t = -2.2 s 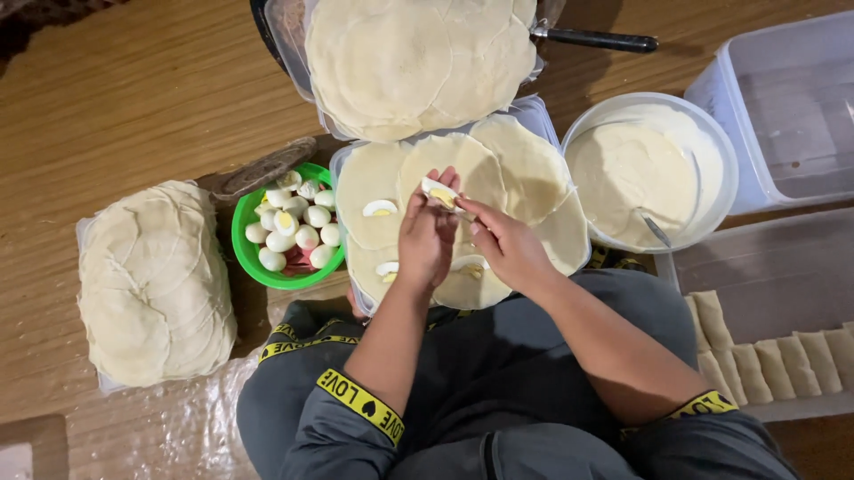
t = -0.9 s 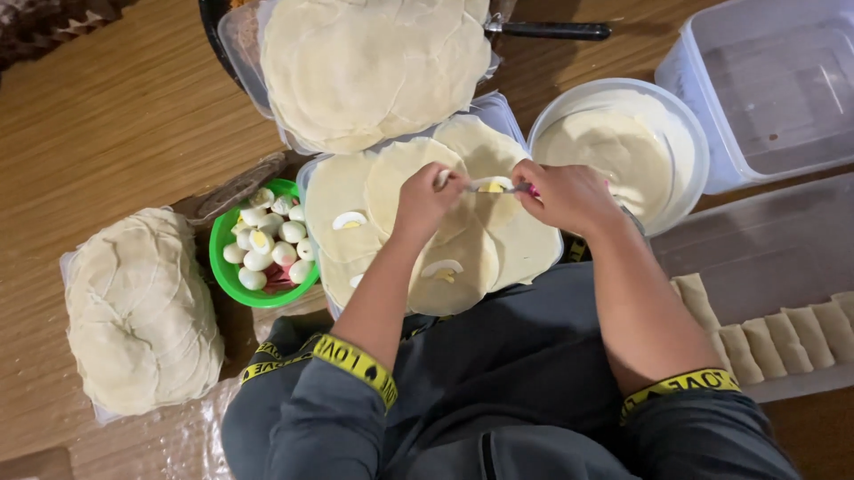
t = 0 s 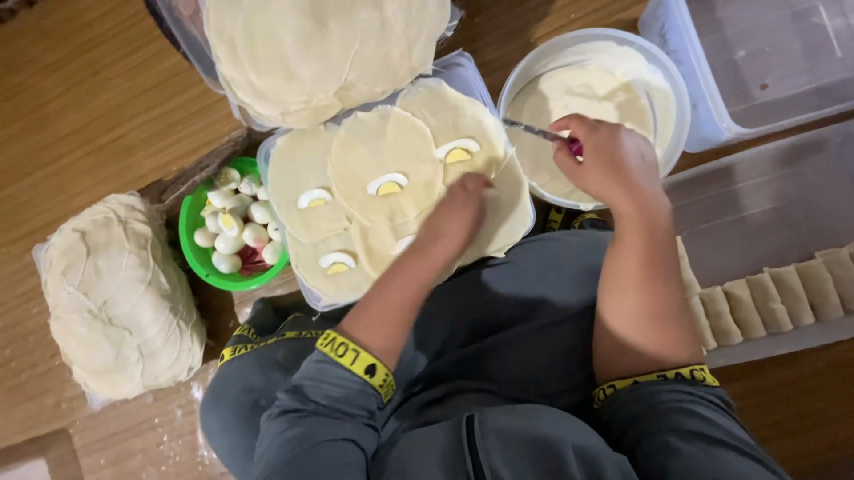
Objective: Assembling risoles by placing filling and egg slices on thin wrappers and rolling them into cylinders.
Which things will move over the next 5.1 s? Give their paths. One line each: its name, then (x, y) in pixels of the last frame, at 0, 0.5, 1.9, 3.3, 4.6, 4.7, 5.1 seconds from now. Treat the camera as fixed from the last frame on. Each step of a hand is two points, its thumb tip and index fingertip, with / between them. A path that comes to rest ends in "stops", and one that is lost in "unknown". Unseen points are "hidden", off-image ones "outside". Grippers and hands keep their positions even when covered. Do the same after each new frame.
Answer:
pink-handled knife: (550, 136) (547, 147) (247, 196) stops
boiled egg slice: (475, 182) (504, 219) hidden hidden hidden hidden hidden
pink sausage strips: hidden hidden hidden hidden (275, 205) (295, 193) (356, 170)
left hand: (475, 173)/(491, 180) (492, 230)/(498, 211) outside outside (219, 235)/(216, 223) (245, 228)/(240, 216) (279, 231)/(272, 217)
right hand: (559, 151)/(559, 134) (544, 167)/(543, 148) (151, 306)/(162, 295) (202, 270)/(196, 266) (287, 220)/(290, 207) (306, 211)/(309, 194) (366, 188)/(368, 166)

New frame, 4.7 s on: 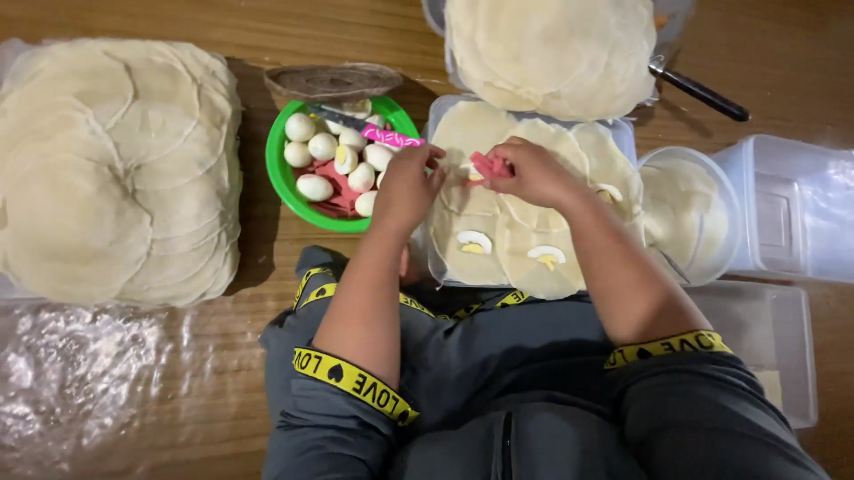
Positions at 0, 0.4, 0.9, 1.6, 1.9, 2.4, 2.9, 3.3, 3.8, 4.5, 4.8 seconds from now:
metal spoon: hidden hidden hidden (721, 262) (721, 262) (721, 262) (721, 262) (721, 262) (697, 254) (675, 246) (668, 244)
pink sausage strips: (491, 165) (549, 178) (643, 189) (575, 255) (572, 257) (601, 256) (629, 254) (625, 255) stops
pink sausage strip: hidden (495, 180) (505, 183) (511, 188) (511, 188) (508, 187) (498, 183) (494, 175) (482, 175) stops
pink sausage strip: hidden hidden (556, 199) (556, 199) (556, 199) (556, 199) (556, 199) (554, 204) (574, 198) stops
pink sausage strip: hidden hidden hidden (524, 255) (513, 256) (504, 254) stops
left hand: (443, 171)/(441, 157) (478, 193)/(475, 177) (488, 209)/(486, 194) (506, 262)/(500, 259) (492, 265)/(478, 248) (494, 203)/(484, 187) (485, 195)/(476, 184) (485, 179)/(472, 176) (553, 221)/(536, 213) (576, 265)/(566, 243) (586, 260)/(575, 231)
right hand: (492, 186)/(498, 172) (551, 197)/(558, 178) (632, 204)/(634, 187) (567, 268)/(567, 246) (571, 256)/(571, 243) (589, 257)/(590, 251) (649, 259)/(650, 255) (568, 221)/(577, 216) (639, 193)/(641, 184) (666, 251)/(677, 235) (662, 248)/(670, 254)

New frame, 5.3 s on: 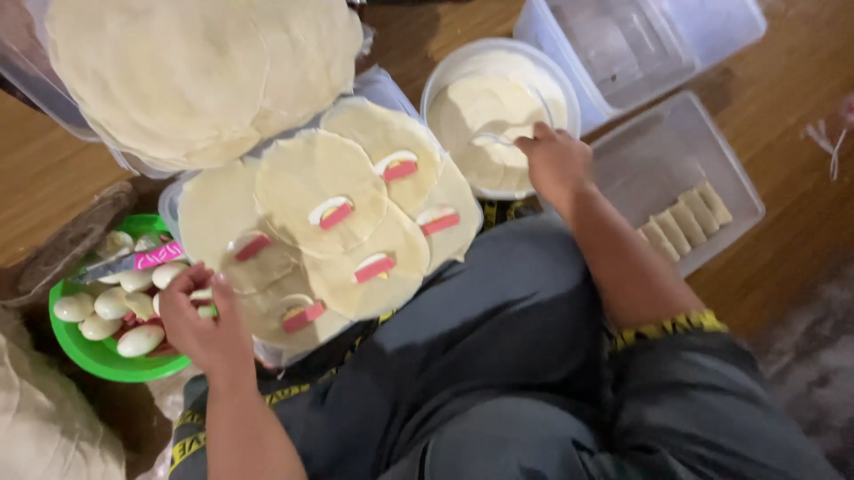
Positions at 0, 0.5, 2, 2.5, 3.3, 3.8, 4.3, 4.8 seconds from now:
metal spoon: (504, 139) (515, 187) (518, 184) (508, 183) (427, 173) (511, 161) (513, 182) (475, 204)
left hand: (224, 283)/(203, 272) (226, 271)/(208, 262) (215, 262)/(201, 255) (215, 261)/(199, 255) (217, 266)/(202, 258) (223, 261)/(207, 254) (218, 260)/(205, 254) (216, 263)/(202, 257)
right hand: (531, 158)/(527, 149) (535, 190)/(533, 186) (546, 186)/(545, 182) (536, 188)/(537, 180) (474, 177)/(469, 170) (540, 164)/(536, 160) (548, 189)/(545, 181) (514, 210)/(512, 204)

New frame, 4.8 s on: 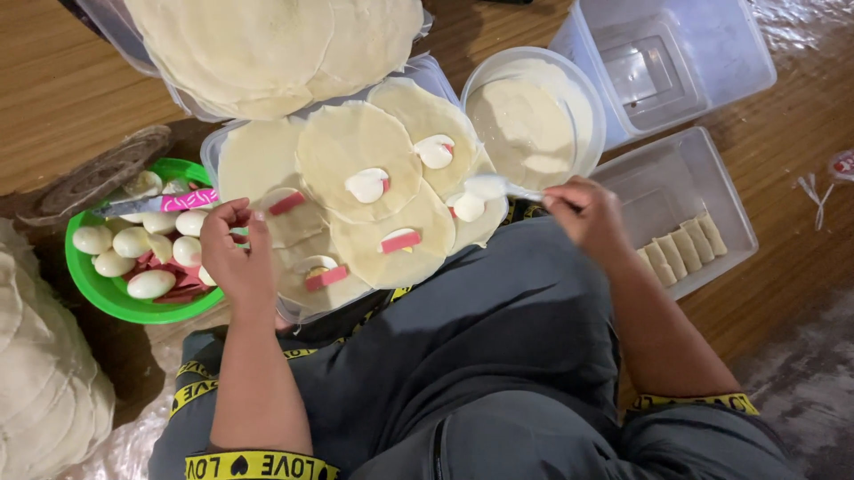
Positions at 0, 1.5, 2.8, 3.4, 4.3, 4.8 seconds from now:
metal spoon: (512, 189) (495, 198) (331, 206) (559, 141) (554, 180) (354, 258)
left hand: (258, 211)/(247, 203) (255, 218)/(245, 210) (221, 221)/(213, 209) (234, 209)/(222, 196) (227, 208)/(217, 198) (211, 221)/(202, 206)
right hand: (545, 202)/(544, 196) (528, 210)/(524, 207) (372, 208)/(370, 202) (579, 147)/(587, 148) (582, 192)/(583, 187) (392, 255)/(387, 254)

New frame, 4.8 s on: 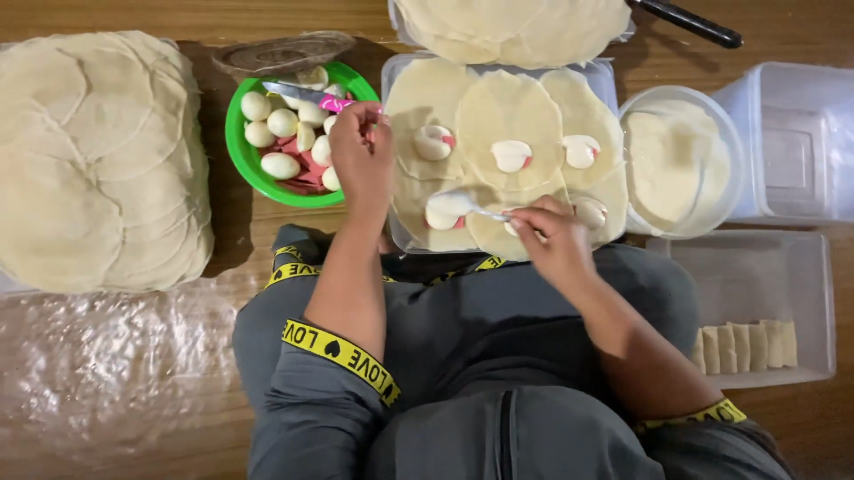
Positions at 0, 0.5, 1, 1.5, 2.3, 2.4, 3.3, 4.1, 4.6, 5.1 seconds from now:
metal spoon: (480, 212) (688, 194) (664, 224) stops
thin risole wrapper: (508, 131) (508, 131) (511, 128) (504, 130) (510, 119) (518, 120) (510, 114) (510, 105) (503, 92) (518, 81)
left hand: (381, 126)/(382, 109) (459, 177)/(460, 166) (496, 174)/(488, 171) (485, 142)/(480, 137) (491, 134)/(496, 135) (504, 142)/(511, 141) (504, 156)/(506, 135) (500, 117)/(494, 103) (495, 85)/(494, 80) (510, 93)/(507, 69)
right hand: (516, 224)/(511, 221) (708, 223)/(705, 217) (564, 195)/(573, 169) (534, 147)/(530, 140) (568, 156)/(567, 148) (566, 151)/(566, 148) (523, 162)/(526, 129) (527, 119)/(529, 109) (530, 91)/(522, 85) (544, 92)/(544, 69)

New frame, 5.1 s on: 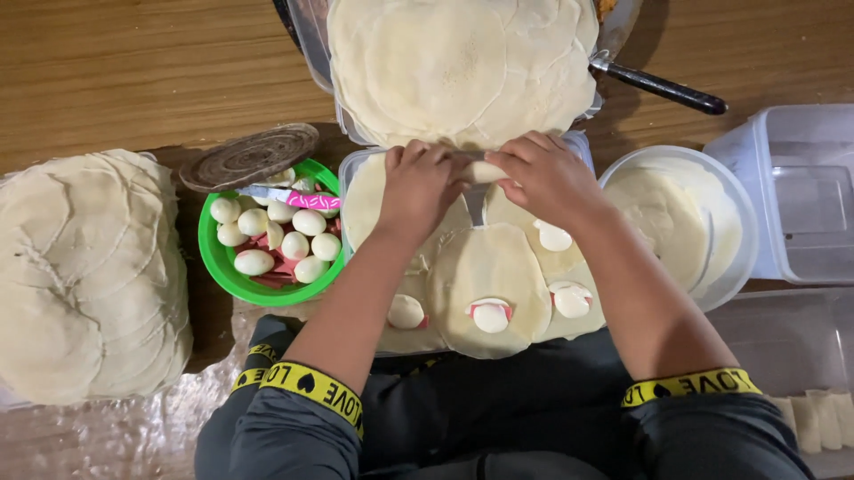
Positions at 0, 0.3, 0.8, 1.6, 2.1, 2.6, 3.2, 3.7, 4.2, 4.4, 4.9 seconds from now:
thin risole wrapper: (478, 171) (483, 235) (487, 226) (522, 300) (658, 448) (783, 393) (726, 396) stops
thin risole wrapper: (490, 291) (490, 291) (490, 291) (490, 291) (490, 291) (490, 291) (470, 303) (486, 300) (484, 297) (488, 295) (506, 304)
left hand: (466, 193)/(461, 167) (469, 254)/(463, 239) (459, 221)/(459, 216) (457, 251)/(529, 250) (557, 383)/(667, 389) (628, 475)/(615, 440) (464, 378)/(459, 354) (475, 359)/(466, 351) (455, 343)/(449, 342) (448, 347)/(443, 356) (502, 380)/(502, 348)
right hand: (502, 184)/(498, 163) (506, 250)/(503, 232) (513, 222)/(512, 217) (526, 359)/(532, 260) outside/(660, 439) (768, 398)/(763, 380) (731, 350)/(744, 335) (523, 360)/(524, 354) (486, 356)/(478, 341) (489, 355)/(480, 342) (563, 340)/(562, 340)

